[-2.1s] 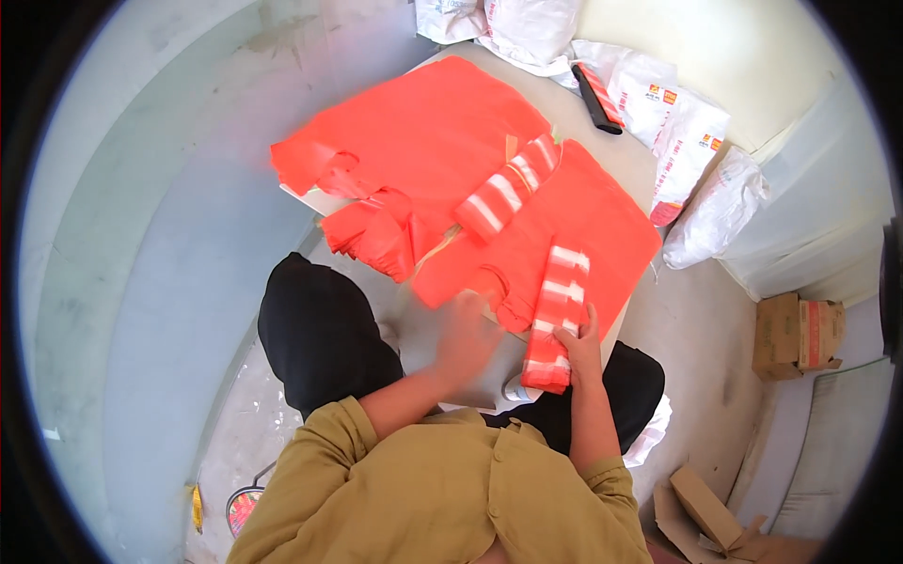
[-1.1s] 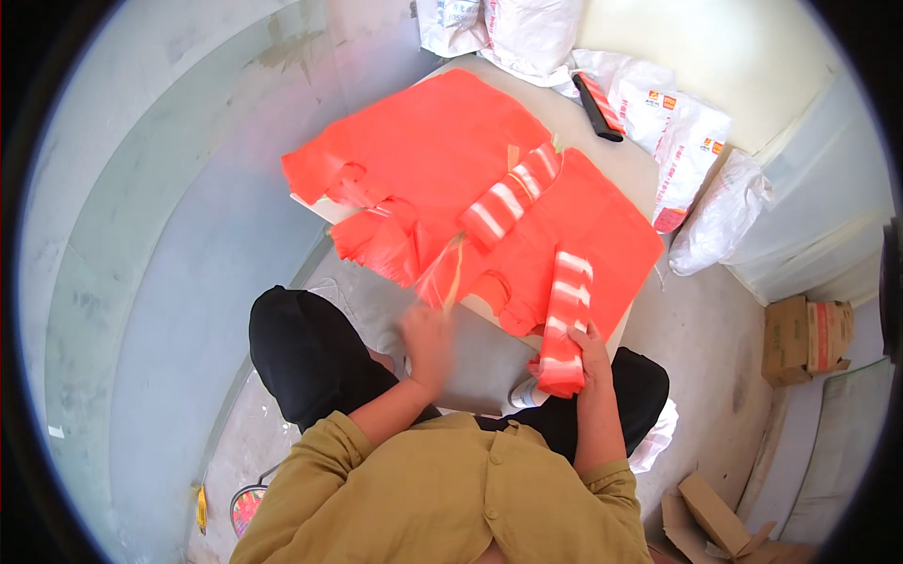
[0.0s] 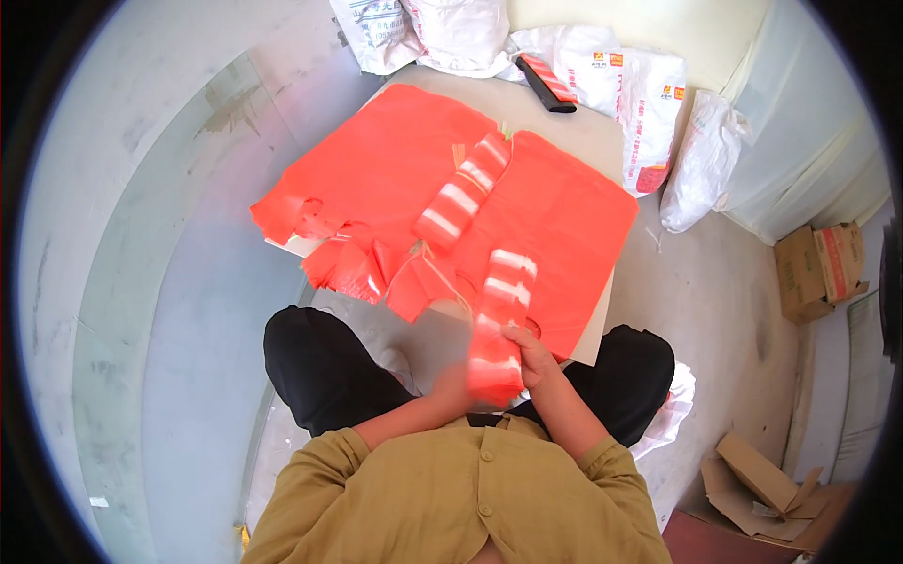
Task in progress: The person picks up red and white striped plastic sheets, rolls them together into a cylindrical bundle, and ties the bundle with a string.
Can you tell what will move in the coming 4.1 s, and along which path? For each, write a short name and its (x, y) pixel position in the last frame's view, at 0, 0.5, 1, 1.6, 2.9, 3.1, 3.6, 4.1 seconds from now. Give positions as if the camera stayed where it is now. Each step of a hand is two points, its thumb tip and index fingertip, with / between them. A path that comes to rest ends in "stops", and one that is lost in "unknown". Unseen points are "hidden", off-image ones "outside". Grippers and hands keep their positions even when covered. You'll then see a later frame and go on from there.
red and white striped plastic roll: (501, 326) (494, 318) (510, 305) (557, 312) (556, 315) (564, 316) (554, 317) (574, 326)
thin beige string: (453, 288) (445, 289) (463, 279) (514, 291) (568, 275) (573, 274) (581, 302) (598, 304)
left hand: (491, 394)/(491, 368) (472, 382)/(474, 366) (450, 369)/(451, 347) (487, 315)/(496, 311) (554, 287)/(551, 289) (554, 295)/(550, 293) (567, 296)/(566, 295) (580, 313)/(585, 309)
right hand: (502, 329)/(488, 324) (498, 320)/(484, 315) (516, 306)/(501, 304) (560, 314)/(550, 305) (579, 328)/(578, 330) (598, 327)/(596, 331) (581, 317)/(575, 321) (597, 305)/(592, 312)

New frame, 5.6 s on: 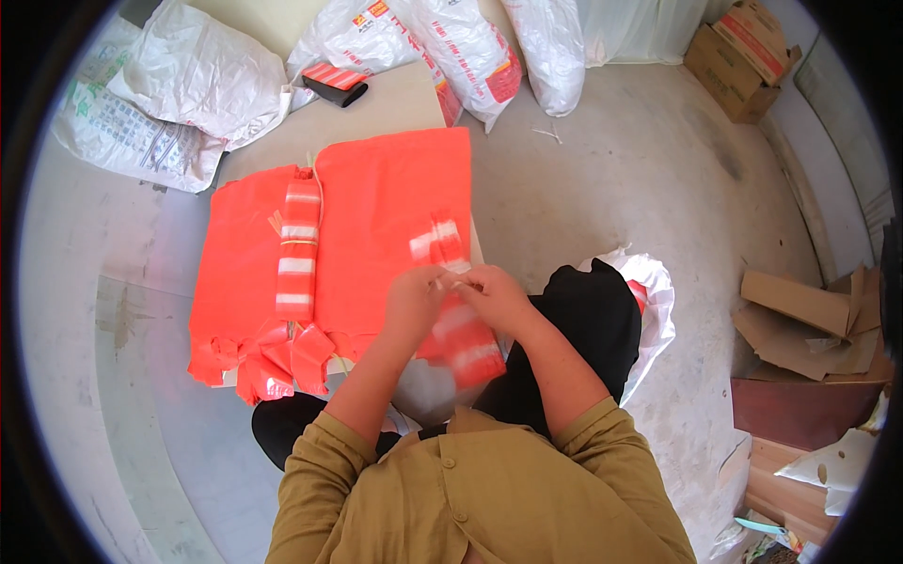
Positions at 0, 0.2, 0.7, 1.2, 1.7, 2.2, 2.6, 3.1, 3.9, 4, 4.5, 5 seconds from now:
thin beige string: (453, 282) (455, 282) (459, 285) (459, 287) (457, 289) (446, 293) (452, 288) (472, 264) (455, 268) (459, 266) (463, 285) (459, 293)
left hand: (453, 275)/(447, 281) (452, 275)/(445, 282) (433, 279)/(427, 286) (423, 270)/(434, 286) (415, 270)/(422, 287) (416, 268)/(424, 286) (449, 277)/(456, 288) (451, 293)/(453, 279) (449, 290)/(446, 290) (450, 293)/(446, 292) (451, 290)/(449, 293) (442, 285)/(439, 290)
right hand: (459, 289)/(460, 290) (464, 290)/(462, 287) (499, 286)/(498, 289) (493, 286)/(498, 288) (498, 283)/(502, 287) (459, 282)/(463, 294) (452, 296)/(456, 296) (457, 289)/(456, 288) (460, 288)/(454, 283) (460, 289)/(456, 285) (460, 300)/(467, 303) (473, 302)/(474, 294)

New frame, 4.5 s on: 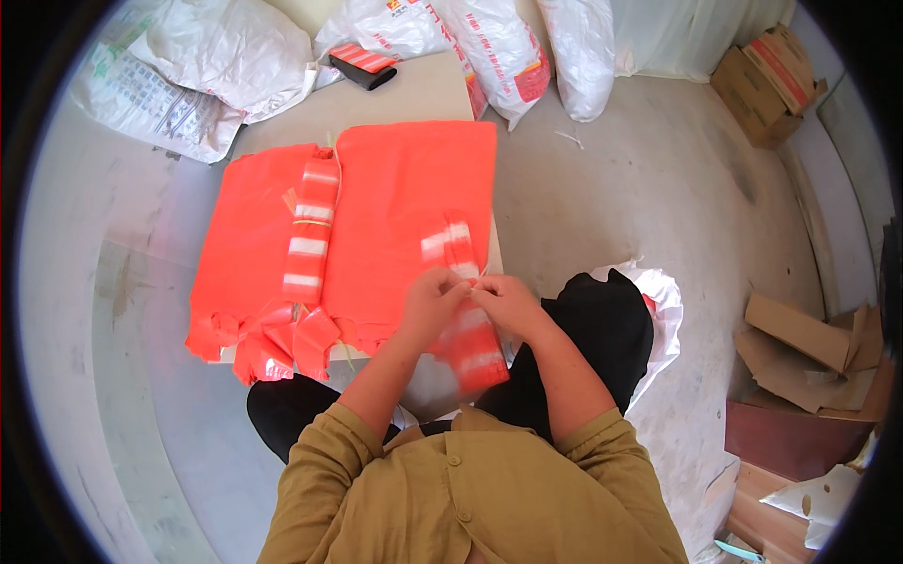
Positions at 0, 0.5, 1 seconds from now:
red and white striped plastic roll: (464, 310) (465, 310) (442, 310)
thin beige string: (477, 282) (472, 290) (434, 291)
left hand: (465, 286)/(462, 288) (455, 279)/(452, 285) (422, 300)/(425, 294)
right hand: (473, 297)/(479, 300) (485, 300)/(487, 292) (479, 293)/(467, 271)

